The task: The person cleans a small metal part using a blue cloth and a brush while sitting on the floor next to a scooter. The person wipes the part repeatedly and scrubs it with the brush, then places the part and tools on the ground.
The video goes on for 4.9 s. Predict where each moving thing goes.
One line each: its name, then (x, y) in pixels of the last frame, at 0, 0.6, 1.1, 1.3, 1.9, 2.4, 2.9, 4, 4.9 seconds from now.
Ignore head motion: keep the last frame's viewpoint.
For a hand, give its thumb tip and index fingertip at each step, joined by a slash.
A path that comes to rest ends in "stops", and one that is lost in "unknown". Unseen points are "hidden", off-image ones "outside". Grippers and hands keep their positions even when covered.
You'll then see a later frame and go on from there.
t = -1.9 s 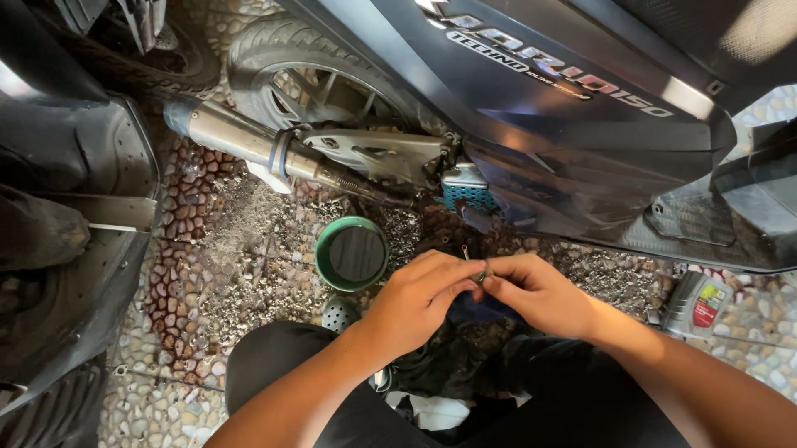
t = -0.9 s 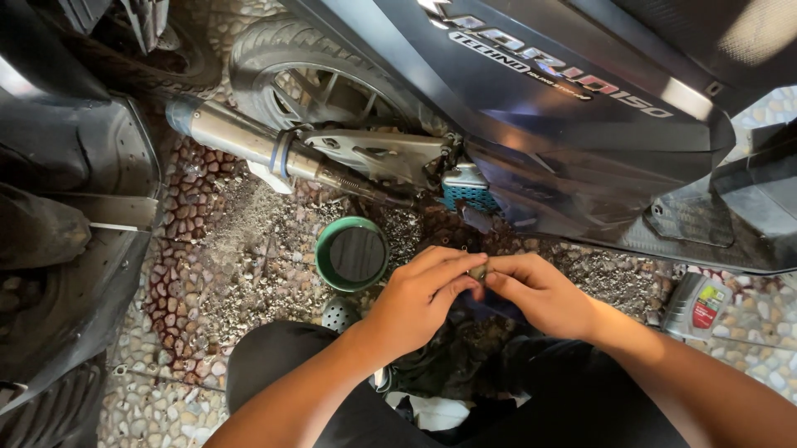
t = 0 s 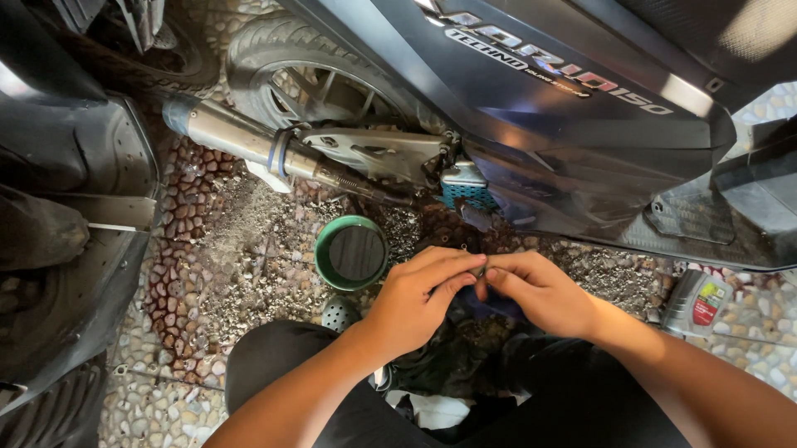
small metal part: (479, 270) (480, 270) (480, 273) (474, 263) (476, 266) (470, 264) (471, 259) (467, 264) (437, 238)
blue cloth: (486, 302) (484, 302) (480, 303) (489, 298) (489, 296) (486, 290) (486, 273) (492, 278) (461, 256)
left hand: (468, 282)/(479, 257) (470, 282)/(480, 256) (464, 286)/(484, 257) (466, 277)/(474, 242) (472, 283)/(478, 255) (472, 281)/(470, 253) (466, 273)/(470, 249) (461, 271)/(473, 254) (428, 244)/(440, 226)
right hand: (488, 274)/(484, 298) (487, 275)/(490, 298) (485, 280)/(488, 296) (488, 273)/(488, 294) (490, 265)/(494, 288) (488, 265)/(477, 271) (494, 266)/(491, 258) (523, 227)/(500, 247) (475, 292)/(470, 273)

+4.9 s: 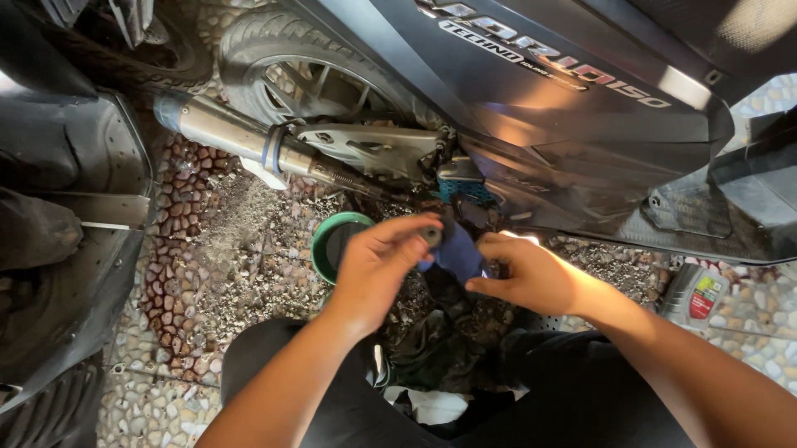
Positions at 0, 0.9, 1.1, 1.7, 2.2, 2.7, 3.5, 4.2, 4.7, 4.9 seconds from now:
small metal part: (431, 235) (436, 240) (455, 257) (453, 255) (457, 253) (451, 251) (447, 246) (452, 253) stops
blue cloth: (456, 253) (493, 271) (480, 256) (487, 272) (484, 260) (485, 255) (477, 259) (484, 252) stops
left hand: (422, 242)/(434, 223) (431, 249)/(444, 231) (449, 260)/(463, 251) (445, 259)/(461, 244) (451, 267)/(457, 244) (450, 262)/(456, 241) (446, 256)/(452, 235) (454, 266)/(448, 243) (451, 265)/(448, 252) (451, 266)/(444, 253)
right hand: (470, 288)/(466, 270) (502, 231)/(478, 227) (506, 233)/(488, 225) (496, 254)/(487, 233) (504, 262)/(493, 243) (496, 267)/(477, 254) (495, 263)/(476, 250) (497, 268)/(473, 256) (497, 267)/(472, 256) (499, 264)/(475, 249)

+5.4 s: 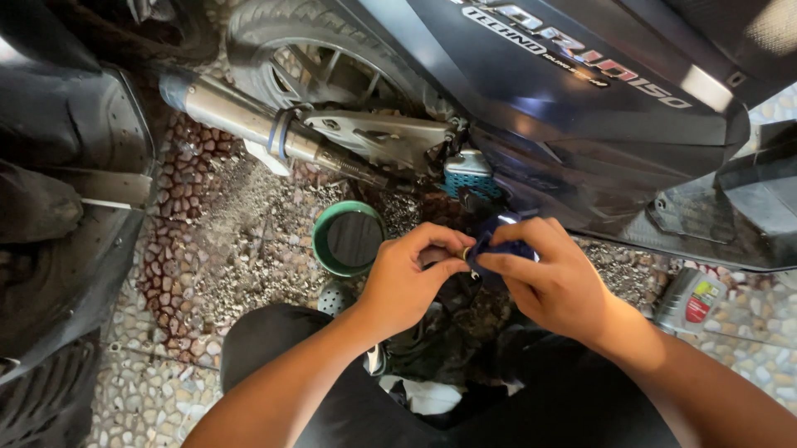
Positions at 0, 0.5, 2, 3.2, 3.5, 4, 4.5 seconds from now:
blue cloth: (498, 246) (492, 252) (468, 283) (437, 274) stops
left hand: (462, 264)/(459, 250) (462, 264)/(461, 247) (455, 254)/(456, 240) (457, 261)/(457, 256) (461, 265)/(442, 196) (457, 253)/(455, 210) (434, 263)/(447, 201)
right hand: (505, 273)/(481, 263) (505, 267)/(486, 256) (500, 270)/(474, 245) (484, 262)/(489, 240) stops

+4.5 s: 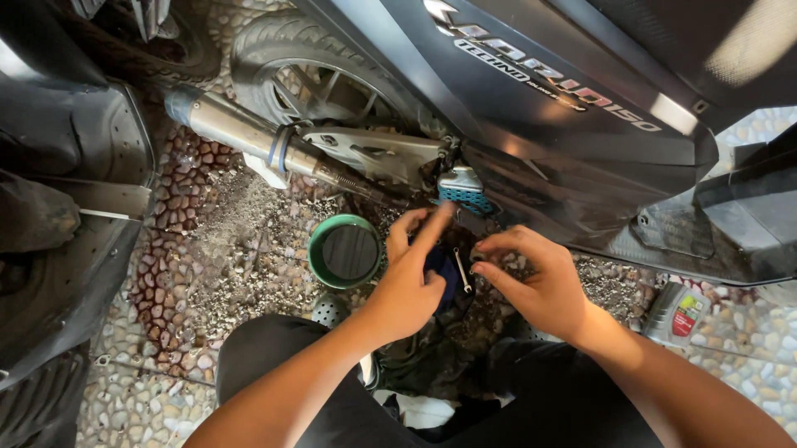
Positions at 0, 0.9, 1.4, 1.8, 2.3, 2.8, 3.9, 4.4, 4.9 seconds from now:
small metal part: hidden (442, 244) (402, 232) (392, 214) (395, 211) (396, 218) hidden hidden hidden
blue cloth: (442, 274) (442, 274) (442, 274) (442, 274) (413, 256) (488, 265) (507, 275) stops
dark oily rag: hidden hidden hidden (420, 308) (420, 308) (420, 308) (420, 308) (444, 267) (441, 243)
left hand: (430, 268)/(443, 208) (439, 248)/(440, 238) (399, 217)/(412, 212) (410, 217)/(406, 201) (403, 218)/(401, 203) (405, 227)/(403, 210) (416, 272)/(417, 273) (406, 279)/(411, 269) (411, 280)/(414, 267)
right hand: (479, 269)/(484, 247) (470, 277)/(481, 230) (475, 274)/(484, 266) (446, 309)/(448, 311) (480, 275)/(498, 268) (478, 288)/(493, 281) (442, 303)/(447, 296) (459, 286)/(462, 280) (426, 280)/(426, 275)

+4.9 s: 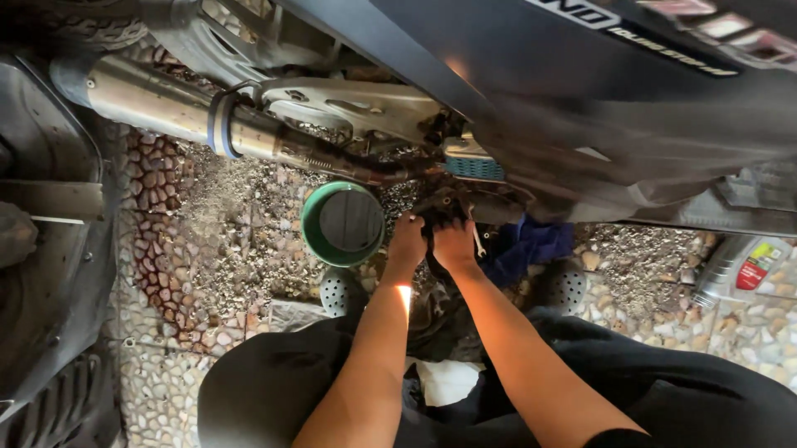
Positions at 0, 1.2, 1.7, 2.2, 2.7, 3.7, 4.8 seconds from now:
blue cloth: (528, 246) (528, 246) (528, 246) (528, 246) (518, 250) (521, 242) (507, 243)
dark oily rag: (445, 218) (450, 254) (449, 248) (445, 249) (440, 243) (442, 230) (438, 247)
left hand: (420, 240)/(423, 225) (415, 237)/(421, 223) (435, 268)/(414, 239) (425, 257)/(408, 232) (418, 255)/(397, 231) (428, 250)/(407, 237) (406, 238)/(407, 213)
right hand: (438, 238)/(438, 232) (499, 251)/(501, 245) (458, 286)/(469, 275) (502, 237)/(502, 234) (537, 235)/(535, 232) (538, 237)/(528, 243) (531, 212)/(534, 199)

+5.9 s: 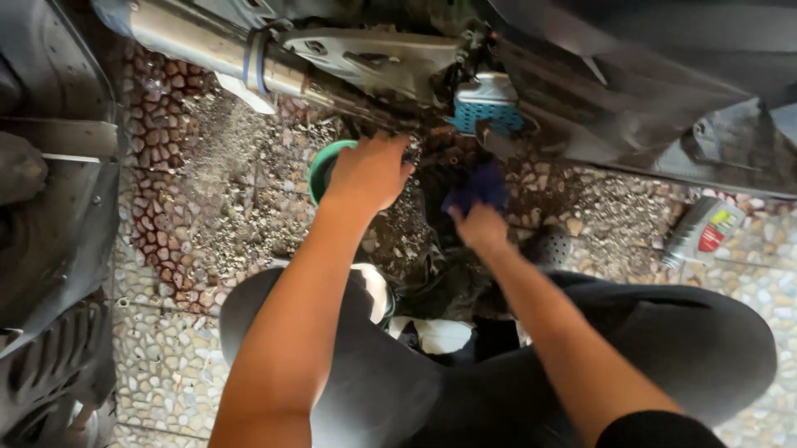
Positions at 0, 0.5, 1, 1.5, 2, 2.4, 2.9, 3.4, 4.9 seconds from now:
small metal part: hidden hidden hidden hidden hidden hidden hidden (513, 210) (486, 170)
blue cloth: (479, 189) (474, 200) (543, 190) (523, 194) (520, 202) stops
dark-handled brush: hidden hidden hidden hidden (448, 236) (452, 232) (439, 208) (548, 231) (665, 220)
dark oily rag: (448, 189) (447, 183) (505, 184) (491, 185) (475, 179) (475, 179) hidden hidden hidden
left hand: (411, 169)/(406, 141) (416, 172)/(411, 138) (418, 165)/(411, 133) (418, 169)/(411, 137) (415, 172)/(411, 135) (414, 177)/(408, 146) (411, 173)/(404, 145) (496, 207)/(510, 194) (477, 195)/(480, 151)
right hand: (451, 209)/(476, 212) (440, 231)/(448, 223) (505, 211)/(512, 207) (487, 225)/(495, 218) (458, 231)/(459, 230) (460, 233)/(462, 234) (439, 217)/(430, 197) (508, 225)/(512, 196) (685, 214)/(651, 199)

